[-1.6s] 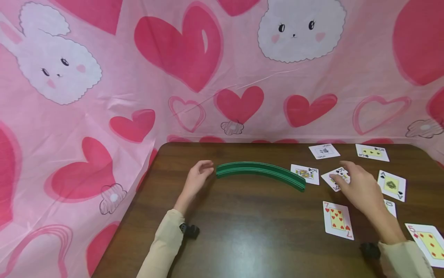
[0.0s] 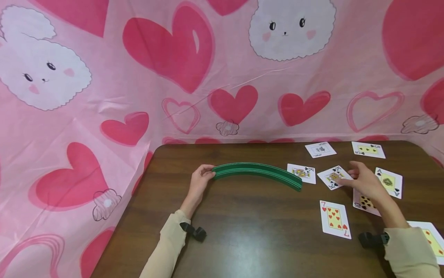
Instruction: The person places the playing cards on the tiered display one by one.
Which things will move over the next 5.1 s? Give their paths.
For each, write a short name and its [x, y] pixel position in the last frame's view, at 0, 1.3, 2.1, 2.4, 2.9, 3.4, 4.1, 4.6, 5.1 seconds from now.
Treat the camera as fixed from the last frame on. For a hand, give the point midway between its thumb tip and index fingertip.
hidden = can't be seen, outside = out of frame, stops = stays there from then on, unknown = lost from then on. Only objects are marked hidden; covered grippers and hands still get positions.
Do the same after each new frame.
king of spades playing card: [335, 178] [336, 179] [341, 173] [343, 170] [345, 159] [339, 150] [324, 146] [302, 142] [287, 142]
right hand: [349, 172] [349, 181] unknown

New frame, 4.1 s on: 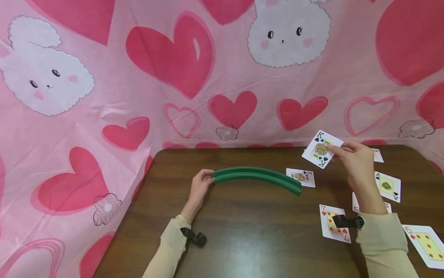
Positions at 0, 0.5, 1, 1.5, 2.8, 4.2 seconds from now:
king of spades playing card: [322, 150] [301, 146] [286, 146] [274, 148] [245, 153] [226, 161]
right hand: [335, 144] [311, 141] [295, 141] [282, 142] [252, 148] [233, 157]

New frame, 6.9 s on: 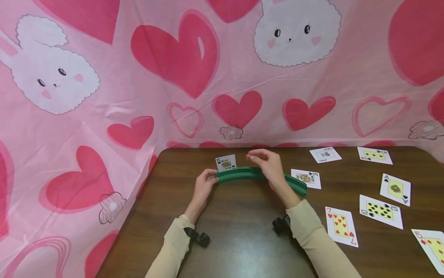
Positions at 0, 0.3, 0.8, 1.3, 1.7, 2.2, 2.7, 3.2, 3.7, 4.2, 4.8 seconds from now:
king of clubs playing card: [306, 178] [306, 178] [306, 178] [306, 178] [306, 178] [306, 178] [306, 178] [323, 189] [324, 190] [328, 183] [333, 175]
right hand: [250, 154] [268, 150] [297, 155] [317, 163] [316, 167] [313, 172] [320, 179] [328, 184] [328, 187] unknown

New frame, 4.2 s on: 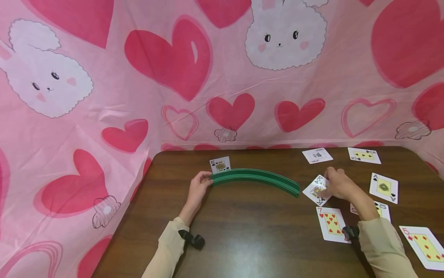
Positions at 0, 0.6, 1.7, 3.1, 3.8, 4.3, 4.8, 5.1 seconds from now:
king of clubs playing card: [319, 183] [324, 175] [328, 159] [301, 149] [279, 152] [267, 153] [258, 156] [253, 157]

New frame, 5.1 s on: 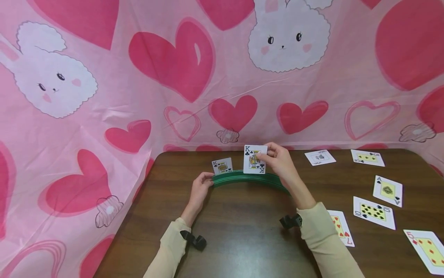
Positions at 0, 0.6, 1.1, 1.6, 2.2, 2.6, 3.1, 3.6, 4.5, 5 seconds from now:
king of clubs playing card: [255, 159] [243, 165] [237, 169] [233, 172] [233, 172] [231, 173] [230, 173] stops
right hand: [259, 153] [246, 160] [240, 165] [238, 167] [237, 169] [235, 169] stops

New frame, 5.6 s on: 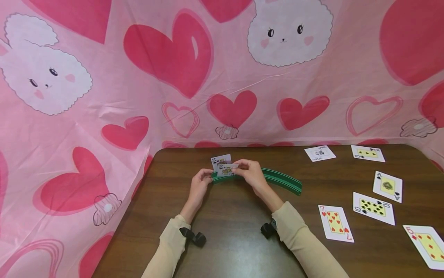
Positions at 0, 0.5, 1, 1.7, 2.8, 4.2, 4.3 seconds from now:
right hand: [232, 169] [232, 168] [232, 169] [232, 171] [233, 169] [291, 164] [295, 164]

